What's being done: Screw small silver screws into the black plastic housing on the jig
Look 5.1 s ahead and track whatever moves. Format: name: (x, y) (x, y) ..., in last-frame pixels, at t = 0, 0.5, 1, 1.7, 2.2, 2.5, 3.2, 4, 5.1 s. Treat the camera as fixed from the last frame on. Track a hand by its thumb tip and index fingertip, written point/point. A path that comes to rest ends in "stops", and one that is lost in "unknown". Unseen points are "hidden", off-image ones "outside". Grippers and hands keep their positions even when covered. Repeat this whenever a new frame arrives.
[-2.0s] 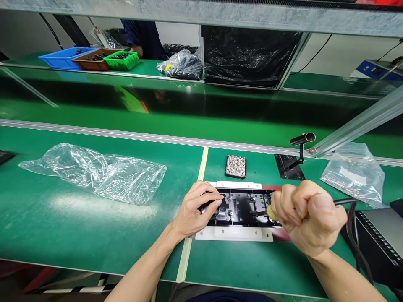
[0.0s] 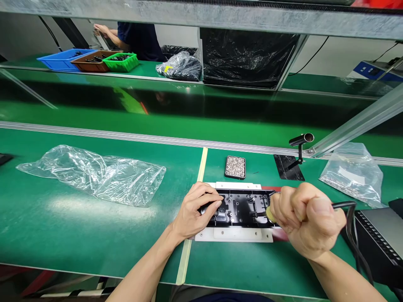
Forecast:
right hand: (309, 193)/(304, 221) (310, 193)/(303, 220) (308, 192)/(304, 219) (302, 192)/(295, 218) (304, 192)/(297, 218) (303, 191)/(298, 218) (309, 193)/(300, 219) (305, 192)/(301, 221) (309, 194)/(302, 222)

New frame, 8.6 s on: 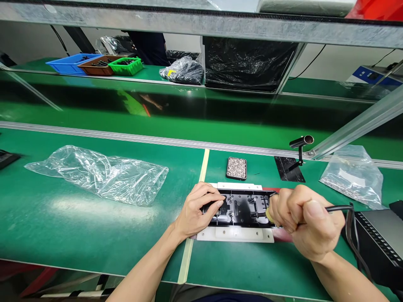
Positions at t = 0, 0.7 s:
yellow corded electric screwdriver: (292, 212) (309, 202)
right hand: (303, 199)/(298, 224) (325, 179)/(318, 208)

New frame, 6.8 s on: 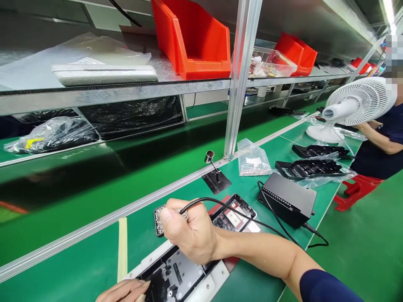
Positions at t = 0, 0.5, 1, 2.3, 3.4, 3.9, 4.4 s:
yellow corded electric screwdriver: (183, 231) (183, 229) (191, 226) (197, 213) (197, 213) (197, 214) (196, 217)
right hand: (159, 213)/(179, 228) (157, 213)/(179, 229) (171, 208)/(184, 223) (196, 186)/(192, 200) (190, 189)/(196, 211) (191, 190)/(196, 214) (189, 194)/(195, 217)

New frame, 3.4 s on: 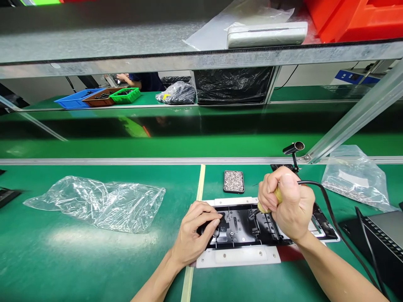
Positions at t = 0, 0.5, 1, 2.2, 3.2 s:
right hand: (281, 171)/(272, 193) (282, 173)/(272, 196) (278, 175)/(269, 198) (277, 173)/(270, 197) (281, 173)/(280, 199)

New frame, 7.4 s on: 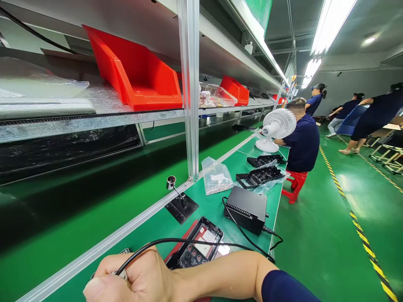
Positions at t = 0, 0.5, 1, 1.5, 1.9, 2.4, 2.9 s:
yellow corded electric screwdriver: (117, 285) (116, 283) (155, 272) (157, 259) (156, 262) (157, 255) (158, 257)
right hand: outside/(104, 298) (79, 297)/(111, 299) (134, 249)/(150, 269) (143, 235)/(162, 257) (144, 233)/(162, 257) (148, 223)/(164, 250) (148, 228)/(165, 257)

